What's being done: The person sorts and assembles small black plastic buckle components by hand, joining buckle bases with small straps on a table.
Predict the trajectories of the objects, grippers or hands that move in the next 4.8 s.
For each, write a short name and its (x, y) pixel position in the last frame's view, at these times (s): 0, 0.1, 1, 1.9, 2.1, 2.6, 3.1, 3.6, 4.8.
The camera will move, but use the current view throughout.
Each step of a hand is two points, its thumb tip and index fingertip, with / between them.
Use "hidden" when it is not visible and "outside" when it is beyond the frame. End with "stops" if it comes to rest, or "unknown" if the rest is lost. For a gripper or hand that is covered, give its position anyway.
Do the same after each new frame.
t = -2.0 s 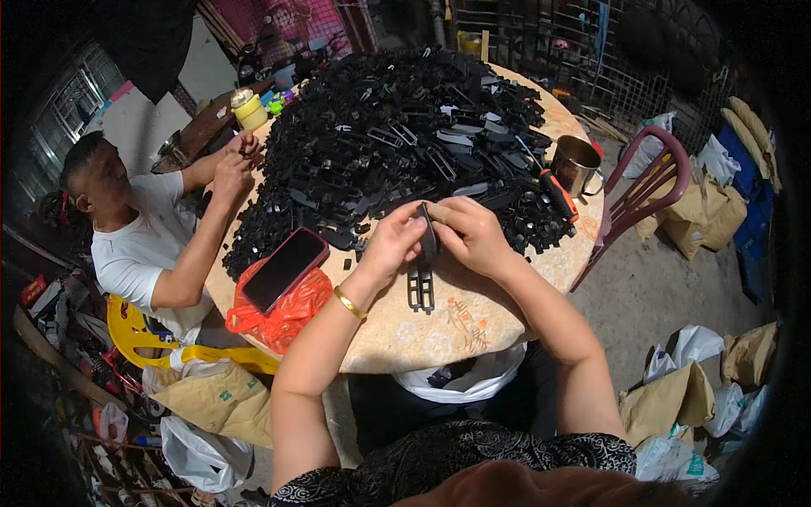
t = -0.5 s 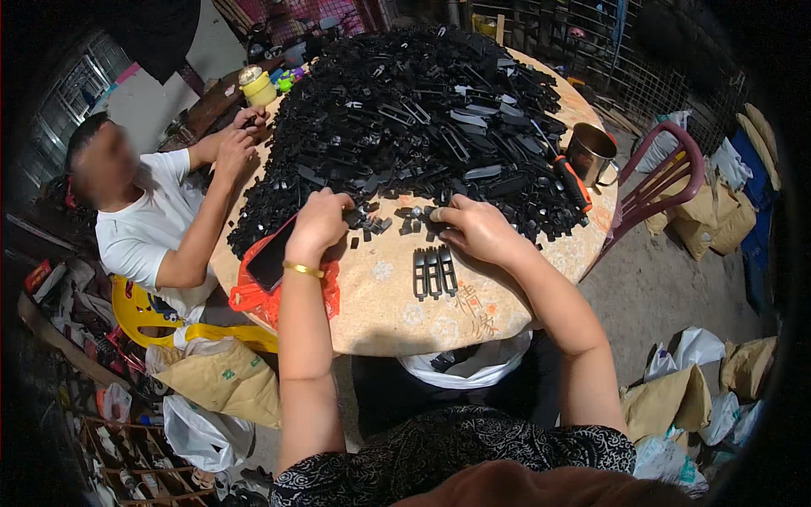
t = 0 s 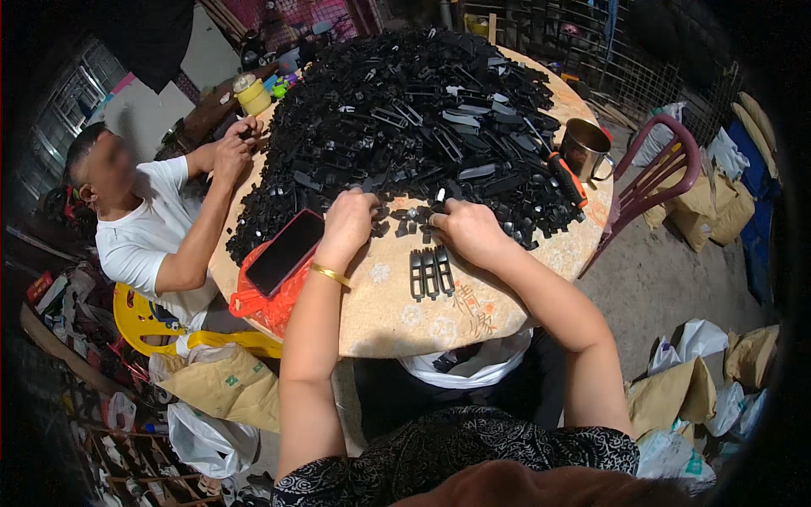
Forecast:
black plastic buckle: hidden hidden (416, 204) (414, 200) (423, 210) (430, 214) (424, 213) (461, 245) (454, 270)
left hand: (373, 211)/(373, 204) (374, 206)/(375, 202) (418, 208)/(421, 193) (429, 199)/(428, 193) (417, 195)/(434, 204) (431, 201)/(440, 187) (420, 197)/(432, 184) (388, 189)/(382, 179) (400, 186)/(404, 178)
right hand: (443, 233)/(440, 226) (444, 233)/(444, 228) (451, 198)/(445, 186) (443, 204)/(439, 193) (448, 195)/(444, 185) (448, 210)/(445, 195) (430, 224)/(427, 196) (463, 248)/(466, 231) (434, 187)/(432, 179)

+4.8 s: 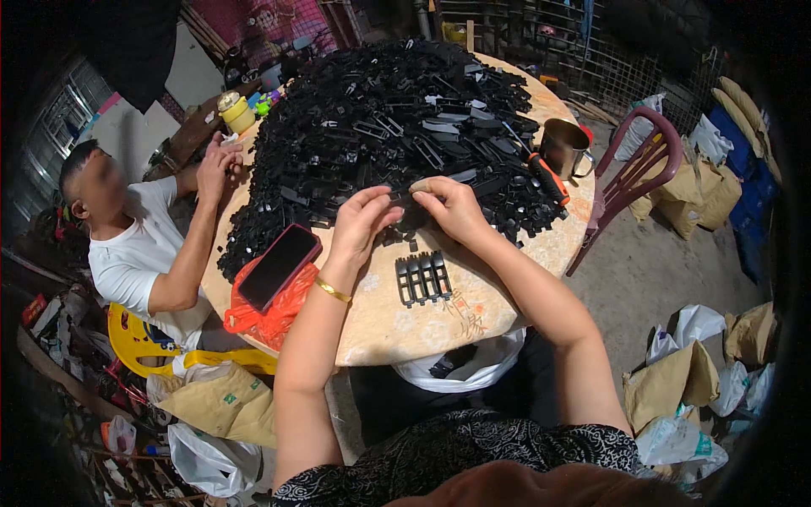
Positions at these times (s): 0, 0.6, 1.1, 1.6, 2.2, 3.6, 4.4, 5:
black plastic buckle: (398, 203) (398, 216) (410, 220) (407, 224) (457, 243) (455, 273) stops
black plastic buckle: hidden hidden hidden hidden hidden (410, 181) (411, 205) (407, 215)
left hand: (384, 197)/(387, 188) (380, 194)/(400, 192) (405, 203)/(416, 190) (398, 206)/(406, 193) (409, 208)/(410, 192) (408, 190)/(402, 176) (397, 186)/(416, 188) (398, 191)/(415, 188)
right hand: (417, 196)/(415, 188) (419, 197)/(416, 189) (421, 200)/(418, 189) (415, 221)/(406, 202) (456, 249)/(454, 227) (428, 184)/(422, 171) (419, 187)/(418, 179) (415, 207)/(414, 191)

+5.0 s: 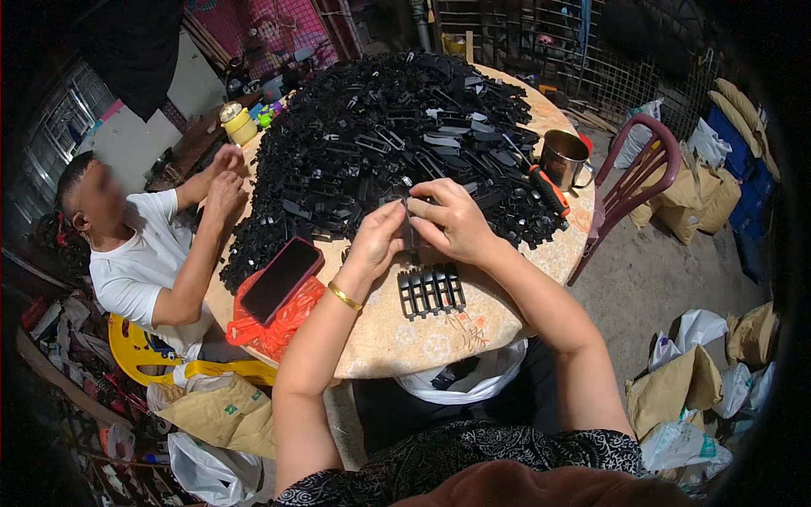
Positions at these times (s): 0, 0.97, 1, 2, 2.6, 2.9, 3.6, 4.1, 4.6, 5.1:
black plastic buckle: (409, 228) (468, 282) stops
black plastic buckle: hidden hidden hidden (433, 333) (444, 336) (438, 259) (420, 225) (416, 219) stops
left hand: (400, 203)/(417, 200) (445, 258)/(445, 253) (444, 260)/(444, 255) (451, 251)/(451, 232) (441, 351)/(438, 317) (439, 260)/(446, 254) (412, 205)/(421, 210) (417, 212)/(423, 208) (425, 216)/(430, 212) (432, 223)/(429, 220)
right hand: (417, 220)/(416, 205) (471, 261)/(467, 248) (473, 254)/(466, 240) (479, 243)/(480, 231) (504, 268)/(509, 254) (480, 222)/(473, 212) (465, 235)/(465, 220) (431, 194)/(428, 188) (426, 217)/(423, 209) (436, 207)/(429, 200)

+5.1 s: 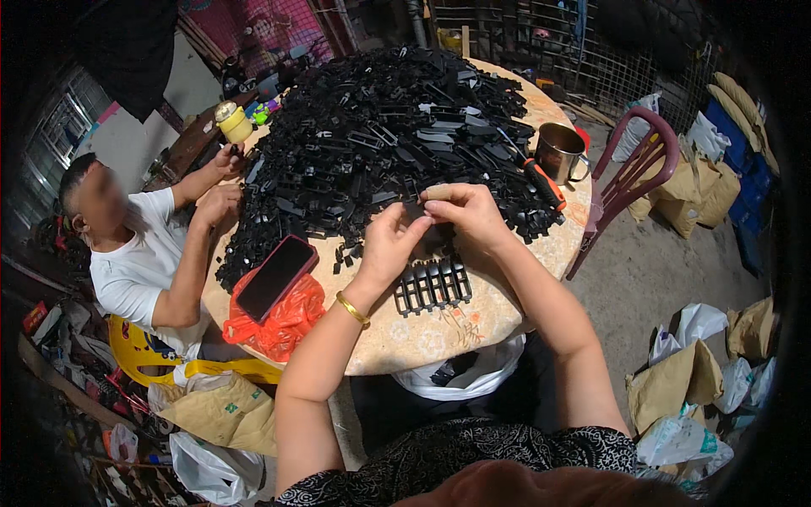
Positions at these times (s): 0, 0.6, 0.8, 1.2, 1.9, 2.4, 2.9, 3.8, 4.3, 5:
black plastic buckle: (413, 214) (408, 218) (416, 224) (417, 227) (477, 242) (475, 277) stops
left hand: (426, 220)/(423, 216) (418, 223)/(404, 201) (409, 213)/(418, 199) (408, 207)/(421, 195) (433, 224)/(443, 217) (437, 244)/(445, 237) (432, 237)/(428, 231) (390, 202)/(385, 188) (390, 196)/(387, 191) (386, 206)/(399, 196)
right hand: (428, 204)/(422, 196) (423, 212)/(421, 202) (428, 208)/(428, 200) (427, 210)/(427, 200) (474, 247)/(475, 221) (512, 243)/(523, 223) (471, 211)/(476, 187) (444, 198)/(441, 188) (446, 190)/(448, 183) (442, 204)/(437, 199)

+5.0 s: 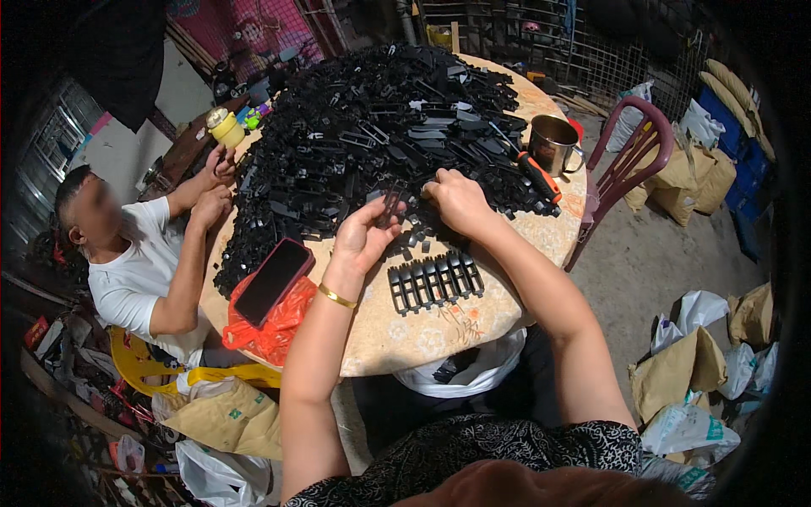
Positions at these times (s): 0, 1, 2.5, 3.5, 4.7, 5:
black plastic buckle: (388, 210) (400, 212) (432, 208) (485, 271) stops
left hand: (381, 205)/(393, 195) (397, 203)/(407, 193) (408, 205)/(421, 190) (420, 218)/(430, 217) (422, 198)/(427, 190) (405, 199)/(417, 190)
right hand: (437, 200)/(431, 196) (419, 201)/(414, 193) (439, 223)/(436, 193) (484, 221)/(483, 216) (432, 191)/(429, 181) (436, 188)/(423, 165)

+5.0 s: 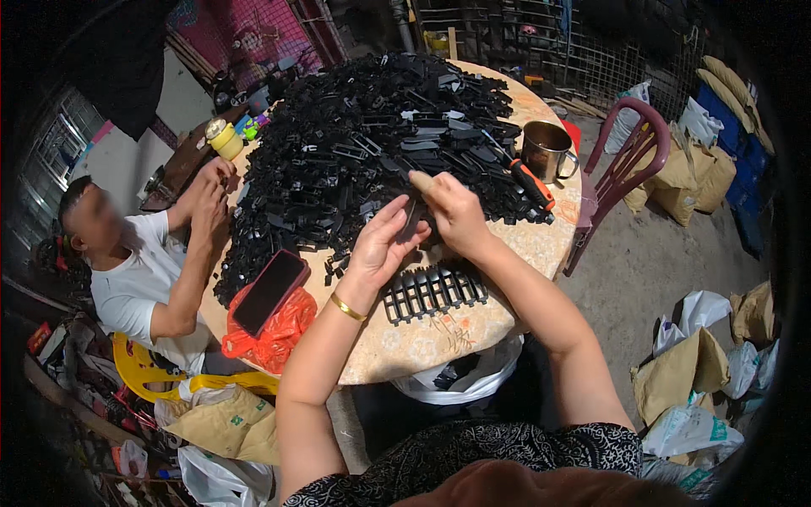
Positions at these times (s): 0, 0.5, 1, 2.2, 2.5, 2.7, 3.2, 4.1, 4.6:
black plastic buckle: (411, 218) (411, 222) (401, 210) (485, 278) stops
black plastic buckle: hidden hidden hidden (391, 210) (404, 213) (411, 222) (409, 228) (407, 231) (451, 216)
left hand: (397, 210)/(411, 201) (407, 217)/(420, 202) (400, 209)/(409, 192) (377, 209)/(393, 207) (395, 214)/(409, 211) (402, 224)/(413, 206) (402, 217)/(412, 204) (406, 223)/(413, 204) (426, 224)/(431, 201)
right hand: (428, 198)/(413, 176) (422, 206)/(422, 199) (413, 221)/(407, 196) (469, 231)/(475, 224) (462, 204)/(460, 195) (433, 192)/(429, 180) (424, 210)/(423, 200) (421, 228)/(414, 213) (461, 235)/(461, 201)

